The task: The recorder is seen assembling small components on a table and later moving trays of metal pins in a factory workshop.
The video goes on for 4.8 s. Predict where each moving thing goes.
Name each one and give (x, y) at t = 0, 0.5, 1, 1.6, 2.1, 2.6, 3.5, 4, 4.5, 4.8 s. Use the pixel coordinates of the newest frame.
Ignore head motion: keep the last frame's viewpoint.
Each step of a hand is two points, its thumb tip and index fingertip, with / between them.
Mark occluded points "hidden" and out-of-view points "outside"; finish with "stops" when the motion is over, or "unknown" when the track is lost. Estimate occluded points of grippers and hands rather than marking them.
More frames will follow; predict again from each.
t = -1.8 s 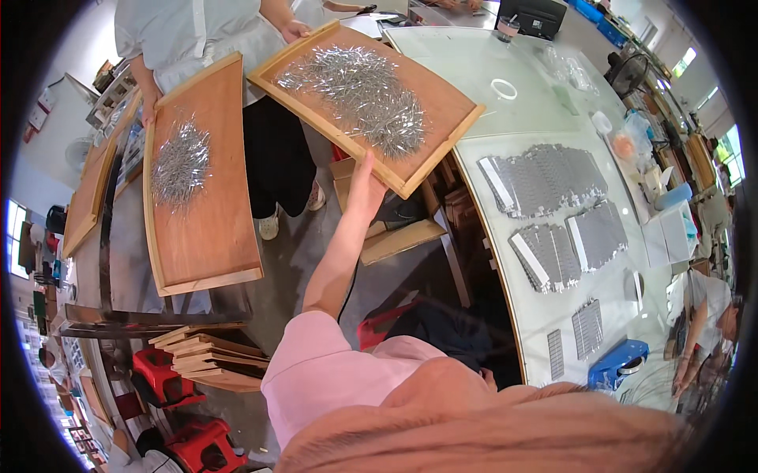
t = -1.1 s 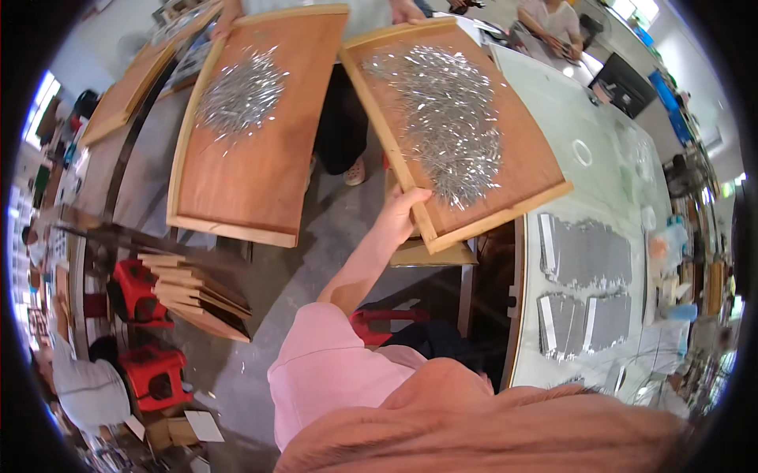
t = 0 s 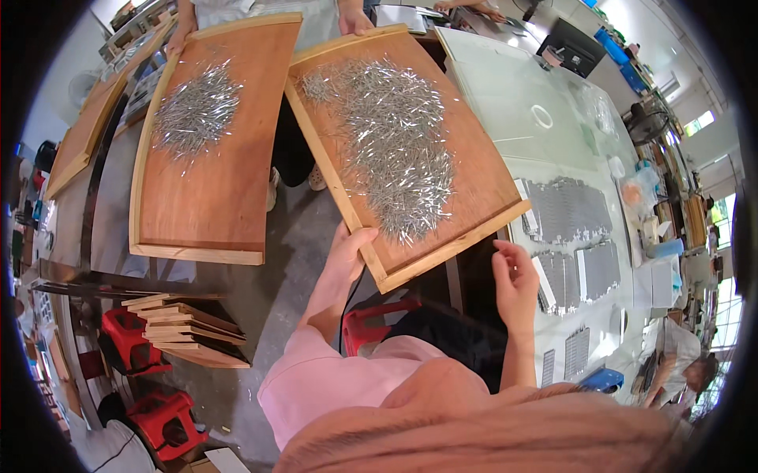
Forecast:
wooden tray with a large heap of pins: (403, 154) (392, 151) (394, 148) (363, 121) (491, 19) stops
left hand: (373, 231)/(371, 206) (355, 218)/(357, 200) (368, 222)/(374, 204) (255, 166)/(272, 159) (365, 162)/(369, 164) (186, 187)/(170, 180) unknown
right hand: (498, 256)/(497, 245) (475, 249)/(470, 247) (464, 138)/(459, 131) (576, 349)/(573, 343) (499, 384)/(497, 378) (468, 333)/(461, 331) (454, 349)/(450, 344) stops

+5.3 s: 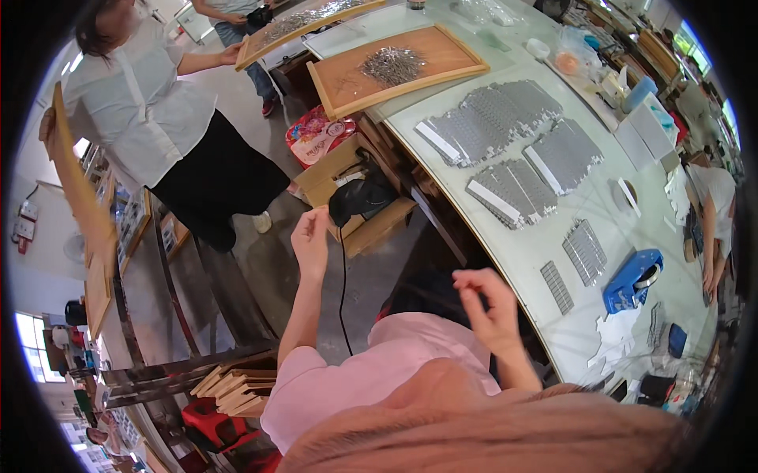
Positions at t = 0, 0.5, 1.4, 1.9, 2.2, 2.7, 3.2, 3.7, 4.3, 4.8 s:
wooden tray with three raised edges: (80, 189) (80, 189) (396, 37) (452, 42) outside (559, 103) (481, 60) (522, 62) (493, 57) (510, 50)
left hand: (324, 215)/(325, 209) (308, 149)/(302, 144) (321, 72)/(326, 72) (349, 86)/(355, 83) (395, 97)/(402, 95) (408, 105)/(416, 105) (448, 117)/(461, 41) (453, 178)/(455, 86) (376, 117)/(379, 108) (373, 66)/(371, 69)
right hand: (467, 288)/(459, 277) (555, 329)/(600, 354) (548, 188)/(546, 178) (611, 123)/(575, 118) (639, 160)/(617, 155) (635, 222)/(633, 212) (607, 159)/(604, 153) (614, 141)/(610, 131) (592, 142)/(590, 132) (602, 145)/(598, 136)

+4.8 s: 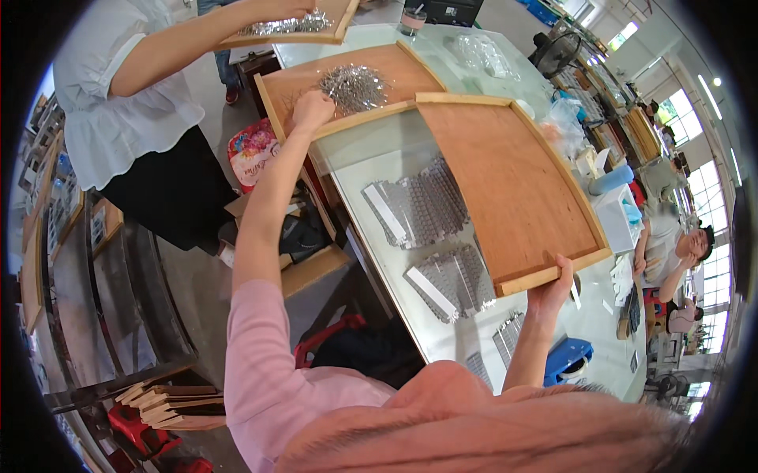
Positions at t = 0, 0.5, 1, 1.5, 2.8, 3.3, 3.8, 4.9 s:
wooden tray with three raised edges: (515, 189) (504, 181) (495, 174) (485, 170) (438, 135) (456, 144) (428, 145) (437, 155)
handful of silver metal pins: hidden hidden (341, 86) (318, 89) (288, 99) (297, 90) (280, 92) (323, 112)
left hand: (329, 99)/(326, 100) (329, 82)/(311, 79) (324, 80)/(309, 79) (308, 79)/(300, 77) (287, 89)/(281, 83) (292, 85)/(290, 81) (272, 72)/(277, 69) (322, 115)/(326, 107)
right hand: (560, 257)/(558, 240) (550, 240)/(544, 232) (540, 230)/(533, 227) (528, 224)/(521, 222) (478, 181)/(473, 175) (491, 187)/(486, 188) (470, 189)/(467, 189) (466, 199)/(461, 196)

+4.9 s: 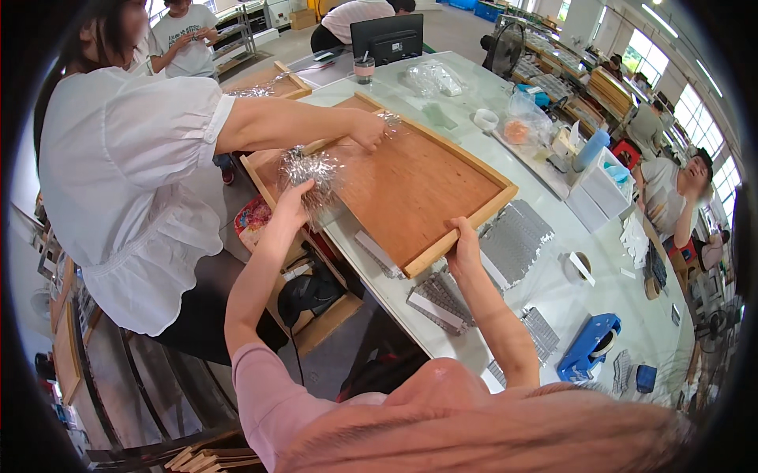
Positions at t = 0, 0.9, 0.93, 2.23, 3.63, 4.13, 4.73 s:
wooden tray with three raised edges: (415, 187) (407, 188) (411, 189) (417, 188) (440, 254) (442, 265) (413, 259)
handful of silver metal pins: (310, 175) (433, 197) (436, 198) (447, 202) (507, 300) (510, 317) (466, 299)
left hand: (310, 178)/(312, 170) (438, 192)/(447, 189) (441, 191)/(448, 190) (384, 350)/(387, 348) (379, 287)/(396, 269) (372, 345)/(377, 355) (375, 224)/(370, 196)
right hand: (450, 218)/(446, 217) (448, 223)/(443, 214) (450, 223)/(445, 214) (467, 226)/(465, 223) (535, 332)/(532, 321) (537, 350)/(530, 332) (498, 334)/(495, 322)

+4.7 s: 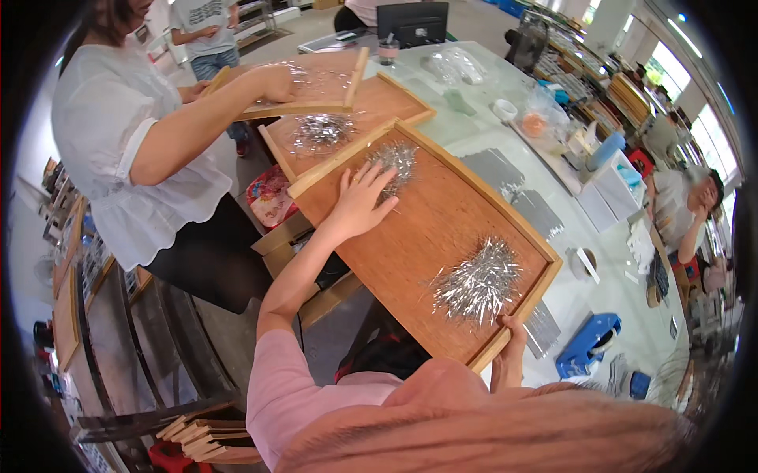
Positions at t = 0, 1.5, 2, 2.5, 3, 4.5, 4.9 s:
wooden tray with three raised edges: (429, 236) (422, 232) (472, 259) (529, 338) (540, 359) (483, 255) (451, 261)
handful of silver metal pins: (477, 281) (462, 263) (514, 320) (547, 406) (547, 418) (511, 315) (471, 307)
left hand: (395, 199)/(393, 171) (315, 219)/(323, 207) (412, 261)/(417, 247) (482, 357)/(488, 345) (489, 355)/(496, 338) (451, 324)/(456, 291) (404, 314)/(414, 294)
right hand: (505, 319)/(502, 307) (489, 299)/(485, 288) (529, 360)/(526, 339) (545, 439)/(548, 423) (539, 451)/(544, 431) (517, 352)/(509, 326) (477, 351)/(477, 348)

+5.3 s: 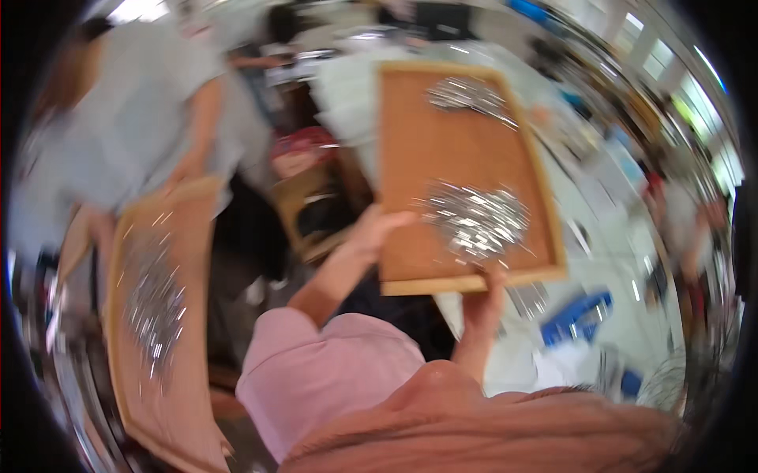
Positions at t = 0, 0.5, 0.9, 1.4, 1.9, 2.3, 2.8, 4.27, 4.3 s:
wooden tray with three raised edges: (462, 171) (395, 153) (380, 147) (375, 147) (375, 139) (408, 133) (417, 154) (393, 149) (397, 149)
handful of silver metal pins: (476, 220) (439, 194) (419, 189) (404, 180) (376, 183) (397, 161) (396, 179) (355, 170) (358, 171)
left hand: (413, 215)/(424, 207) (370, 205)/(380, 177) (351, 203)/(359, 176) (330, 183)/(341, 164) (301, 171)/(319, 160) (290, 168)/(332, 150) (391, 227)/(389, 204) (228, 298)/(225, 294) (201, 297)/(199, 294)
right hand: (492, 272)/(486, 257) (477, 255)/(437, 255) (468, 268)/(437, 272) (531, 215)/(507, 215) (459, 208)/(454, 199) (461, 208)/(454, 195) (450, 237)/(445, 218) (445, 179)/(439, 172) (446, 179)/(440, 172)

